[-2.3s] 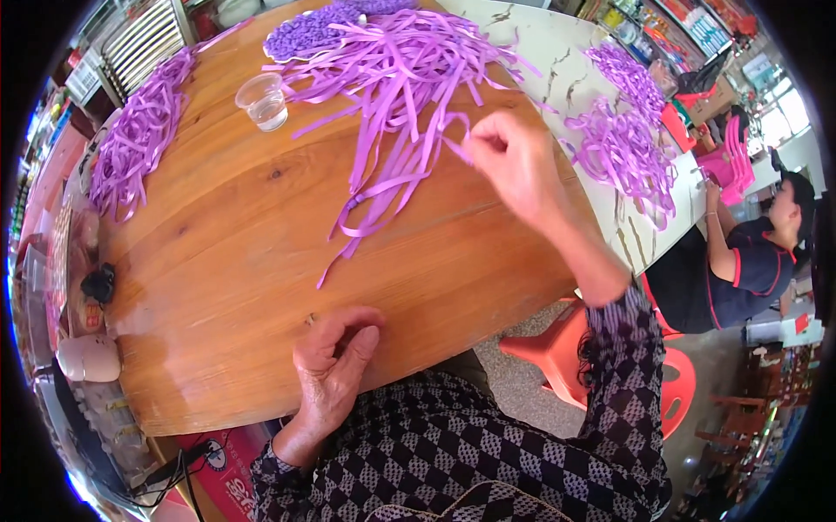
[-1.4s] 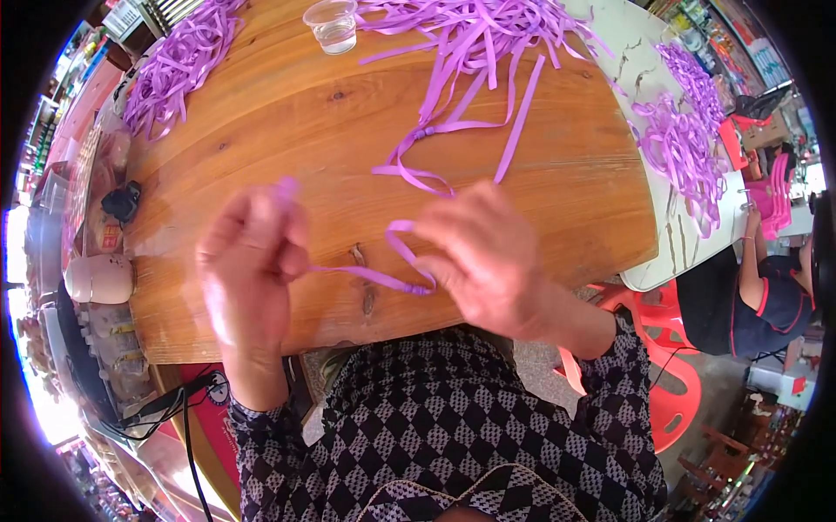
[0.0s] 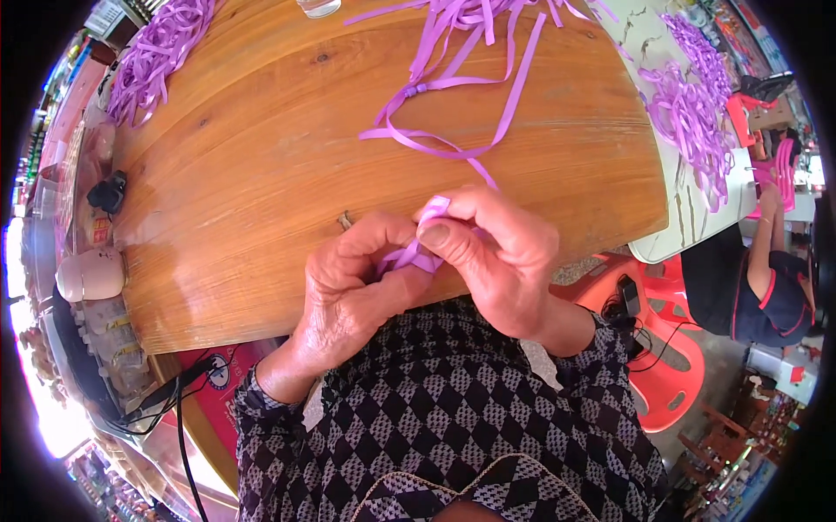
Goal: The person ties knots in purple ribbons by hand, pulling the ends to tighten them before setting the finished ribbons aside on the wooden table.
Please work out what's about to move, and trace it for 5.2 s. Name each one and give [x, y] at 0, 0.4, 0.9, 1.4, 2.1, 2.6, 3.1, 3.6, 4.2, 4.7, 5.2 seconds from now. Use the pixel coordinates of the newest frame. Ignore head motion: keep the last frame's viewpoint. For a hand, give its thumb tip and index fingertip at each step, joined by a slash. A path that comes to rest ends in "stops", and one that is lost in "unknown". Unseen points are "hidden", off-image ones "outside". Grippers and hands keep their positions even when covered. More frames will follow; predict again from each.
purple ribbon with a bead: [415, 257] [399, 242] [396, 258] [403, 268] [387, 261] [415, 287] [418, 255] [423, 262] [388, 278] [406, 259] [421, 249]
left hand: [425, 279]/[424, 243] [415, 251]/[404, 229] [420, 262]/[412, 252] [404, 260]/[398, 243] [382, 260]/[383, 263] [387, 273]/[395, 276] [399, 251]/[411, 243] [358, 217]/[390, 210] [249, 213]/[265, 188] [428, 278]/[420, 224] [412, 263]/[412, 245]
right hand: [426, 231]/[429, 221] [418, 261]/[416, 223] [416, 254]/[429, 247] [415, 258]/[413, 265] [397, 282]/[405, 266] [431, 258]/[426, 246] [443, 260]/[443, 246] [452, 259]/[462, 252] [447, 284]/[457, 275] [441, 254]/[447, 256] [443, 247]/[453, 242]

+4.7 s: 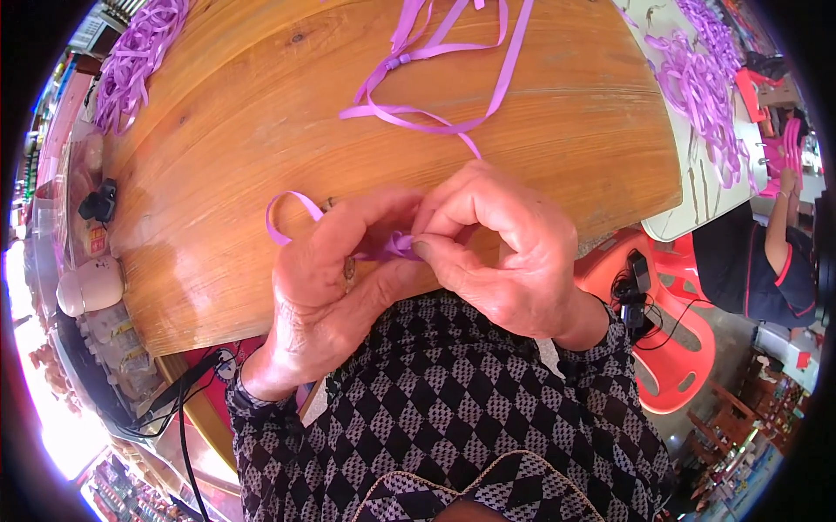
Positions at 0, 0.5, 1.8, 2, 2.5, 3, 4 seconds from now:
purple ribbon with a bead: [396, 247] [413, 235] [426, 231] [432, 230] [435, 238] [439, 247] [442, 262]
left hand: [421, 268]/[410, 208] [404, 250]/[404, 230] [421, 254]/[410, 224] [420, 251]/[414, 232] [420, 250]/[419, 238] [417, 239]/[424, 242] [432, 271]/[427, 263]
right hand: [436, 239]/[442, 242] [437, 232]/[448, 226] [452, 225]/[457, 191] [440, 242]/[447, 202] [441, 251]/[451, 219] [432, 265]/[440, 230] [443, 273]/[447, 246]

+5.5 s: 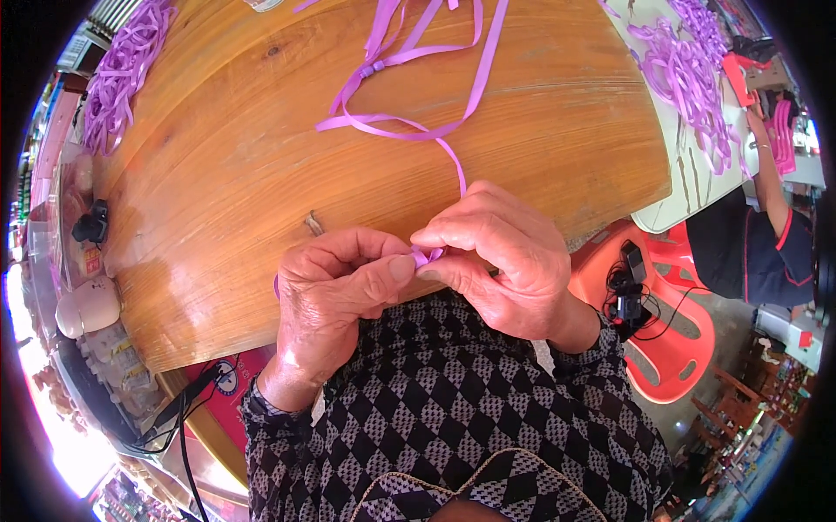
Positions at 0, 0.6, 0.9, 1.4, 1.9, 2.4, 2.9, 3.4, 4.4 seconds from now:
purple ribbon with a bead: [422, 257] [422, 259] [421, 254] [424, 263] [423, 268] [421, 267] [410, 280] [413, 266] [411, 265]
left hand: [404, 258]/[403, 257] [402, 253]/[403, 252] [404, 257]/[402, 254] [397, 262]/[399, 259] [406, 272]/[404, 261] [400, 269]/[398, 265] [391, 285]/[389, 273] [399, 270]/[397, 267] [395, 265]/[395, 274]
right hand: [427, 264]/[430, 235] [419, 268]/[416, 238] [416, 270]/[414, 241] [420, 275]/[426, 252] [428, 275]/[432, 257] [424, 278]/[427, 252] [429, 279]/[433, 273] [431, 276]/[431, 252] [438, 253]/[434, 247]

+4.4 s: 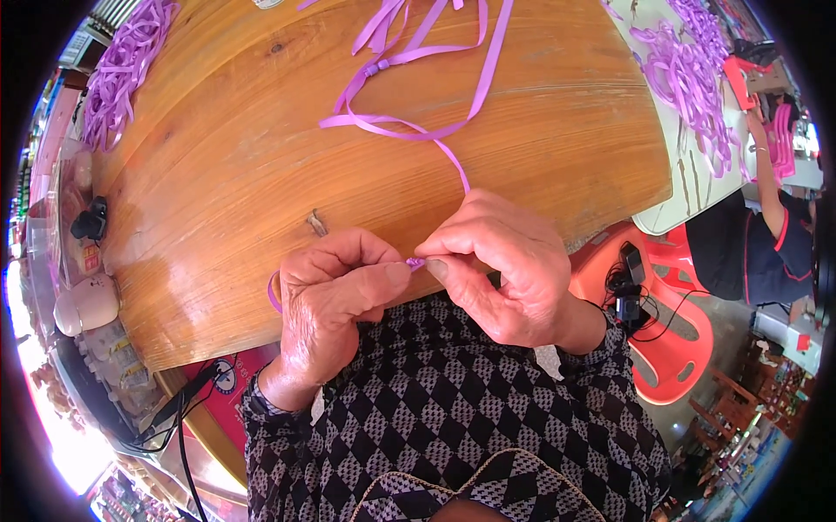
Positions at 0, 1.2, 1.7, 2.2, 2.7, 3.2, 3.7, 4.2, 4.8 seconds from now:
purple ribbon with a bead: [414, 264] [425, 257] [391, 260] [345, 264] [284, 270] [308, 176] [267, 218] [278, 227] [317, 211]
left hand: [398, 264]/[398, 273] [411, 271]/[410, 265] [407, 265]/[402, 264] [427, 327]/[412, 322] unknown
right hand: [442, 252]/[437, 246] [458, 238]/[449, 236] [426, 263]/[420, 249] [446, 297]/[456, 307] [431, 353]/[394, 292] [500, 181]/[498, 187] [518, 214]/[516, 205] [429, 270]/[421, 257] [424, 233]/[414, 232]

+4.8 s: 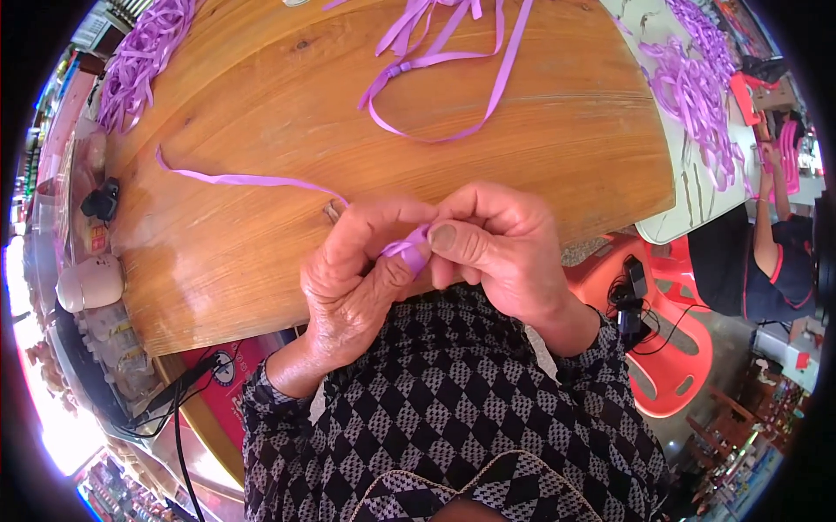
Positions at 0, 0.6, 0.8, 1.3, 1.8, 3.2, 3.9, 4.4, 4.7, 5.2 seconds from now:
purple ribbon with a bead: [337, 197] [326, 205] [327, 202] [332, 207] [327, 213] [289, 237] [296, 237] stops
left hand: [418, 246]/[418, 218] [389, 233]/[402, 240] [387, 216]/[407, 223] [405, 229]/[430, 213] [265, 204]/[299, 215] [427, 263]/[427, 247] [436, 264]/[438, 254] [439, 277]/[439, 254] [439, 270]/[441, 256] [441, 270]/[443, 259]
right hand: [440, 224]/[429, 223] [433, 245]/[428, 236] [450, 234]/[452, 215] [433, 251]/[441, 236] [446, 267]/[457, 256] [457, 243]/[468, 230] [468, 256]/[480, 242] [467, 262]/[482, 247] [466, 266]/[480, 247] [448, 282]/[447, 234]

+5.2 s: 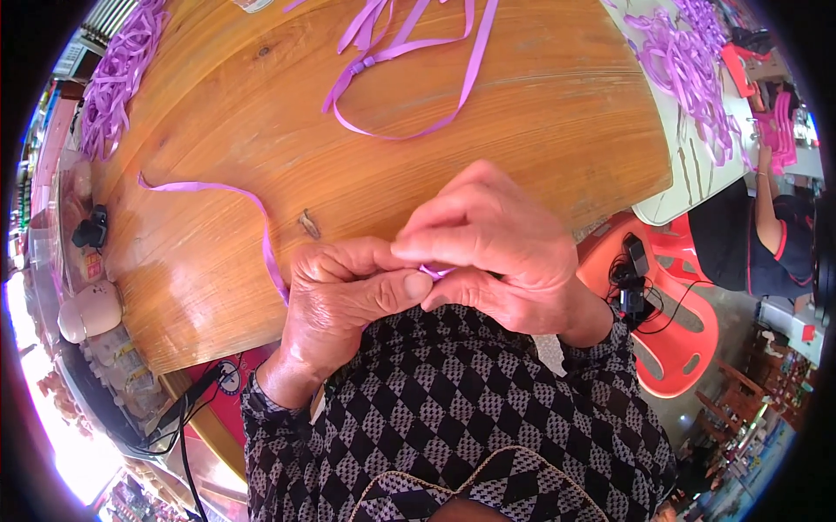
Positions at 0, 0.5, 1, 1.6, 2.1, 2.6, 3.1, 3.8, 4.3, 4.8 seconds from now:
left hand: [420, 277]/[422, 264] [408, 295]/[397, 284] [412, 270]/[414, 263] [412, 265]/[411, 263] [408, 260]/[411, 261] [409, 260]/[406, 257] [410, 260]/[410, 256] [416, 268]/[411, 269] [410, 283]/[402, 282] [397, 270]/[389, 271]
right hand: [426, 290]/[420, 241] [430, 283]/[440, 264] [429, 274]/[428, 254] [434, 258]/[443, 242] [438, 256]/[442, 243] [439, 254]/[439, 237] [440, 250]/[441, 242] [424, 287]/[432, 251] [430, 298]/[444, 283] [423, 295]/[435, 264]

